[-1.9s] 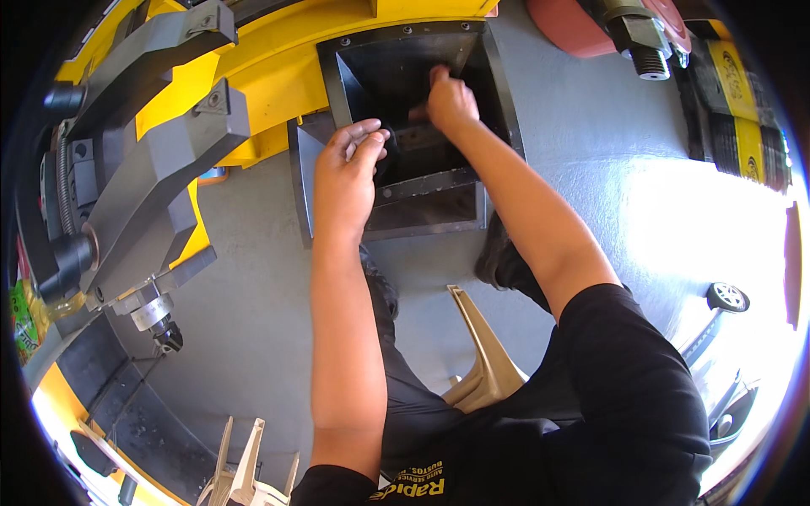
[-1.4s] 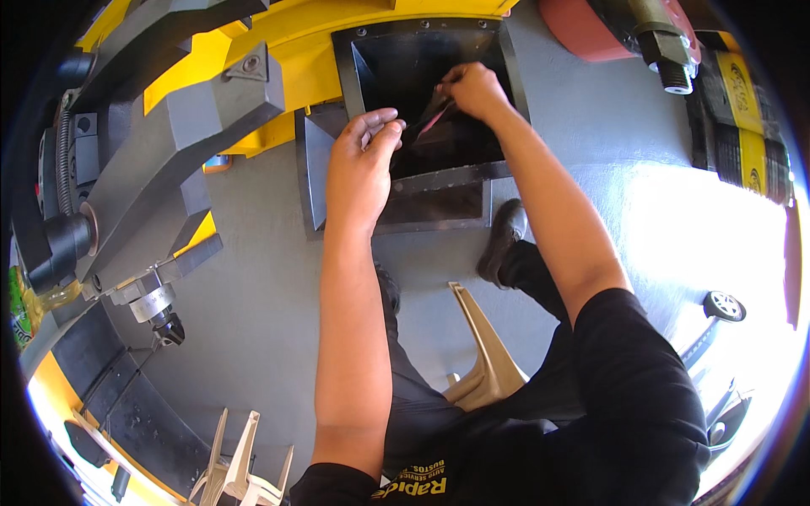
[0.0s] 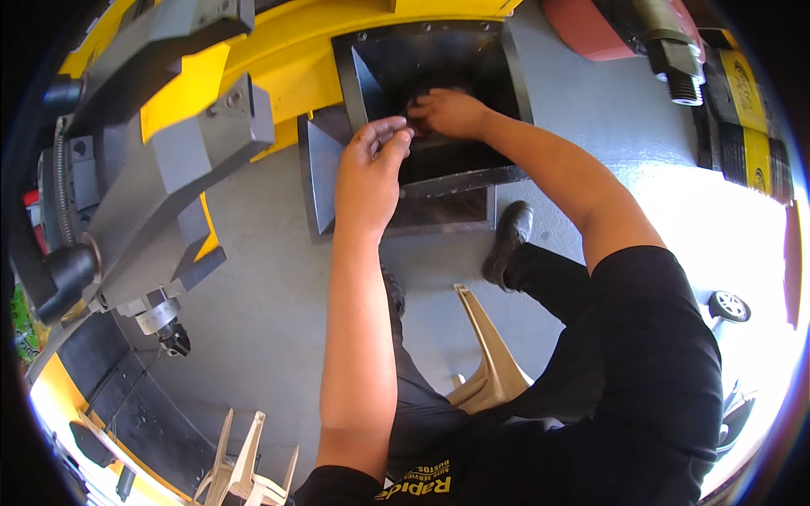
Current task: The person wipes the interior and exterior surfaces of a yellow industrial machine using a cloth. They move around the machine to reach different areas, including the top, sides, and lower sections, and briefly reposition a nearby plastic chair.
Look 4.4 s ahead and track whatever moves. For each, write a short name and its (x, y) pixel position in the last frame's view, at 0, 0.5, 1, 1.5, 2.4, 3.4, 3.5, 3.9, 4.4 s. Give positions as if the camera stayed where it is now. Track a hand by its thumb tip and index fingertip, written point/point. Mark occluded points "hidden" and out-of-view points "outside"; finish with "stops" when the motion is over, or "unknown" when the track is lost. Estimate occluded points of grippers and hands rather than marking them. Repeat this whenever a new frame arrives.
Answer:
dirty pink and brown rag: (424, 109) (376, 27) (424, 102) (460, 64) (413, 124) outside outside outside outside
left hand: (405, 132)/(403, 123) (405, 134)/(404, 127) (414, 139)/(412, 130) (416, 141)/(415, 131) (395, 105)/(394, 109) (362, 131)/(365, 121) (369, 133)/(372, 122) (362, 133)/(362, 119) (384, 132)/(382, 118)
right hand: (438, 126)/(424, 122) (380, 60)/(360, 48) (452, 122)/(439, 116) (447, 79)/(449, 75) (447, 106)/(411, 89) outside outside outside outside

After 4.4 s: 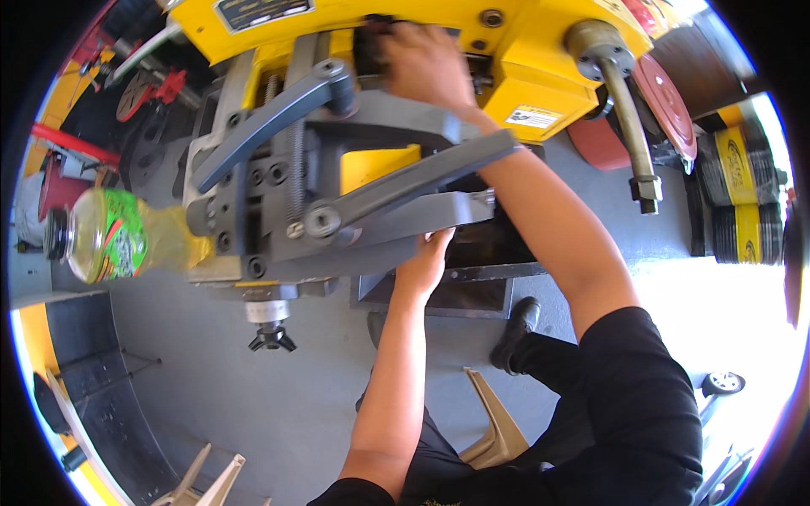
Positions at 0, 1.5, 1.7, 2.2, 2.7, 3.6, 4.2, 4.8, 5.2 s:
dirty pink and brown rag: (377, 35) (393, 61) (450, 74) (430, 76) (440, 85) (456, 100) (474, 133) (496, 177) (415, 196)
left hand: (449, 223)/(444, 212) (471, 227)/(463, 216) (467, 228)/(459, 217) (474, 222)/(465, 213) (445, 225)/(441, 215) (449, 226)/(445, 220) (440, 211)/(441, 202) (405, 217)/(406, 206) (432, 220)/(431, 208)
right hand: (394, 66)/(386, 46) (406, 87)/(401, 66) (437, 96)/(447, 80) (415, 94)/(418, 87) (482, 119)/(503, 94) (451, 96)/(455, 95) (404, 90)/(402, 87) (514, 126)/(499, 126) (417, 205)/(419, 193)

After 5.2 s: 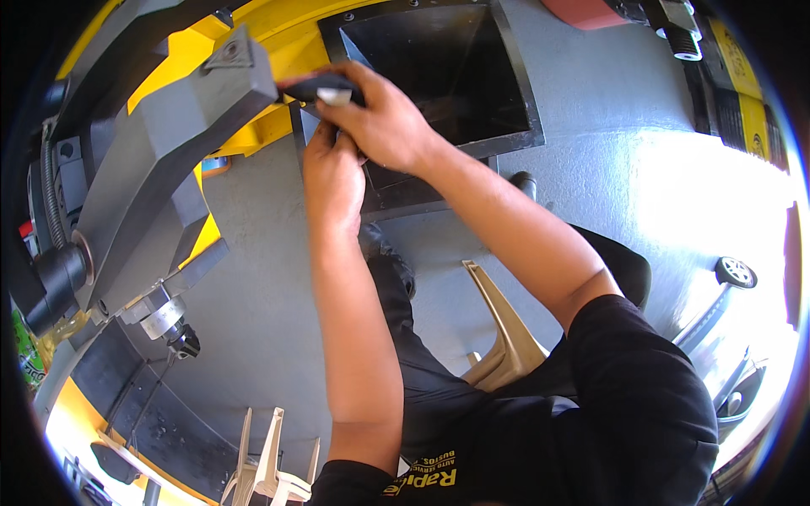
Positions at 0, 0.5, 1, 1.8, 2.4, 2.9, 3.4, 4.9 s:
dirty pink and brown rag: (321, 90) (405, 87) (475, 154) hidden outside hidden hidden outside
left hand: (350, 112)/(352, 97) (338, 111)/(347, 100) (470, 143)/(466, 138) (478, 121)/(493, 96) (497, 147)/(497, 122) (491, 153)/(490, 127) (481, 141)/(469, 117) (483, 156)/(464, 133)
right hand: (322, 100)/(328, 84) (445, 55)/(407, 65) (494, 150)/(475, 127) unknown

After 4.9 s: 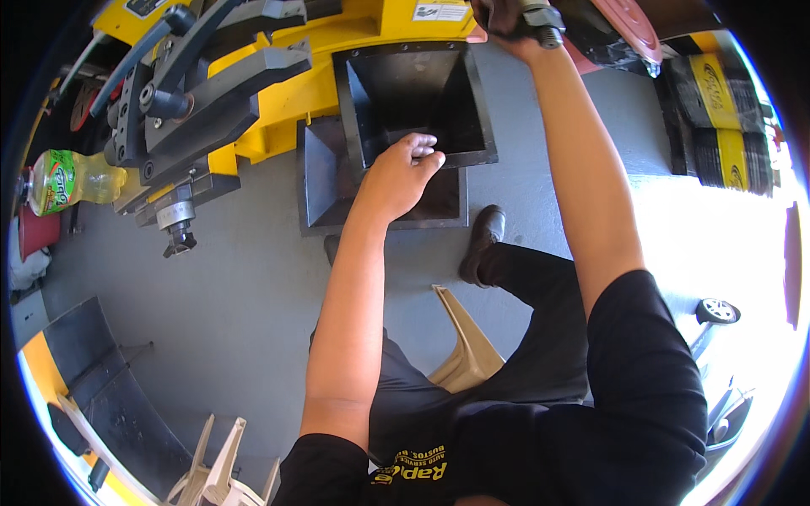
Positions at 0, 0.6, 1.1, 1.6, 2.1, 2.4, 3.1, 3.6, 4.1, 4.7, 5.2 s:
dirty pink and brown rag: (501, 18) (437, 144) (448, 161) (368, 241) (370, 204) (367, 166) (335, 148) (431, 197) (412, 115) (389, 72) hidden
grey fabric scrap: hidden hidden hidden hidden hidden hidden (398, 241) (402, 150) (419, 148) (352, 138) (368, 202)
left hand: (439, 157)/(428, 143) (361, 128)/(362, 123) (353, 127)/(353, 123) (374, 220)/(366, 200) (338, 204)/(341, 199) (353, 184)/(350, 181) (365, 173)/(359, 190) (399, 148)/(396, 158) (411, 157)/(400, 172) (362, 162)/(357, 178) (360, 224)/(356, 235)
right hand: outside (427, 151)/(443, 145) (447, 157)/(449, 138) (397, 184)/(356, 207) (393, 176)/(403, 172) (386, 179)/(395, 174) (402, 225)/(397, 214) (422, 139)/(406, 145) (410, 117)/(419, 113) (382, 59)/(386, 45) (328, 74)/(332, 55)

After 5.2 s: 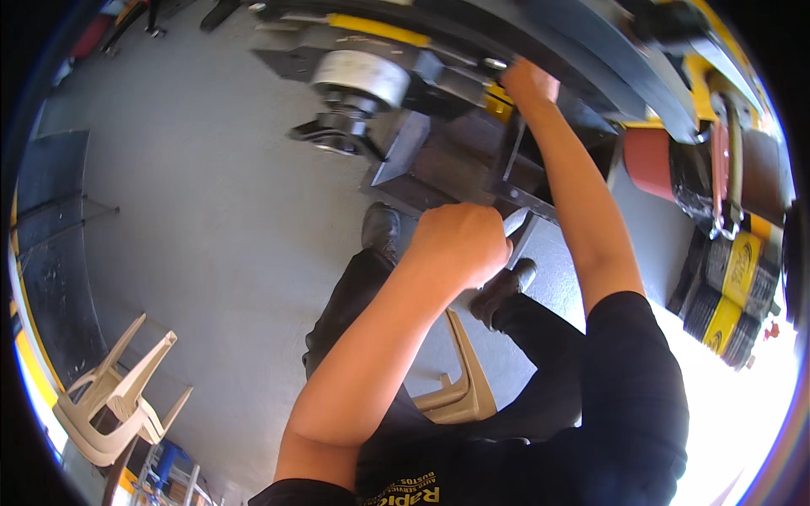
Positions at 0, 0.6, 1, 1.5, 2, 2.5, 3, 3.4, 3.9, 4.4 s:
dirty pink and brown rag: hidden hidden hidden (462, 42) (483, 53) (477, 47) hidden hidden hidden (414, 173)
grey fabric scrap: (515, 225) (477, 218) (487, 207) (475, 161) (458, 110) (438, 57) (340, 59) (300, 75) hidden hidden
left hand: (497, 241)/(476, 245) (459, 236)/(435, 242) (474, 231)/(456, 233) (448, 259)/(453, 251) (464, 222)/(471, 210) (446, 96)/(447, 107) (306, 93)/(319, 97) (263, 106)/(274, 101) (272, 79)/(299, 66) (405, 94)/(414, 101)
right hand: (494, 59)/(509, 46) (450, 50)/(468, 32) (503, 68)/(522, 50) (438, 42)/(458, 16) (474, 57)/(474, 34) (466, 59)/(470, 37) (417, 76)/(417, 48) (476, 71)/(465, 44) (376, 61)/(375, 46) (443, 166)/(432, 132)

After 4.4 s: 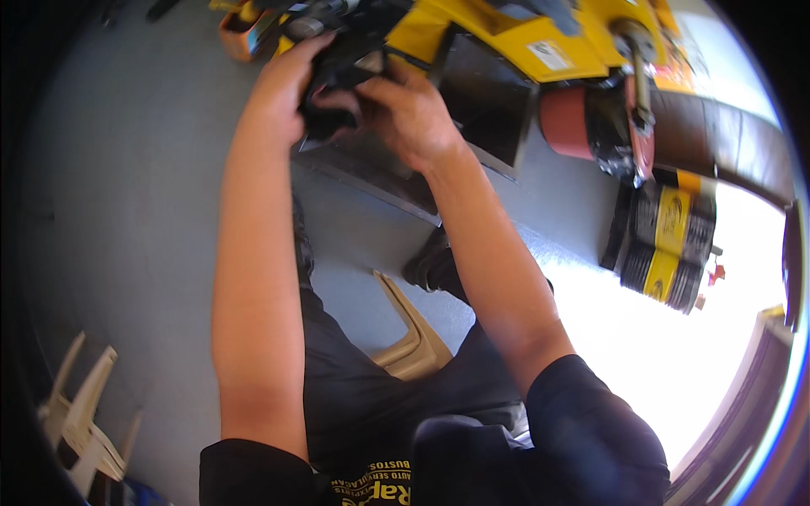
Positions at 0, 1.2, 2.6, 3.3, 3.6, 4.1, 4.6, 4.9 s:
dirty pink and brown rag: (339, 101) (291, 88) (433, 354) (504, 252) (525, 137) (487, 132) stops
black cloth: (323, 121) (291, 70) (463, 342) (445, 279) (414, 129) (395, 7) (397, 6) outside
grey fabric scrap: hidden hidden (442, 294) (505, 218) (512, 119) hidden hidden hidden
left hand: (334, 36)/(340, 47) (292, 46)/(311, 48) (448, 301)/(452, 291) (451, 283)/(433, 241) (409, 110)/(396, 90) (418, 22)/(419, 11) (403, 16)/(411, 9) (348, 0)/outside
right hand: (366, 84)/(355, 64) (497, 406)/(499, 397) (514, 321)/(478, 306) (529, 238)/(519, 217) (515, 134)/(522, 134) (489, 148)/(497, 131) stops

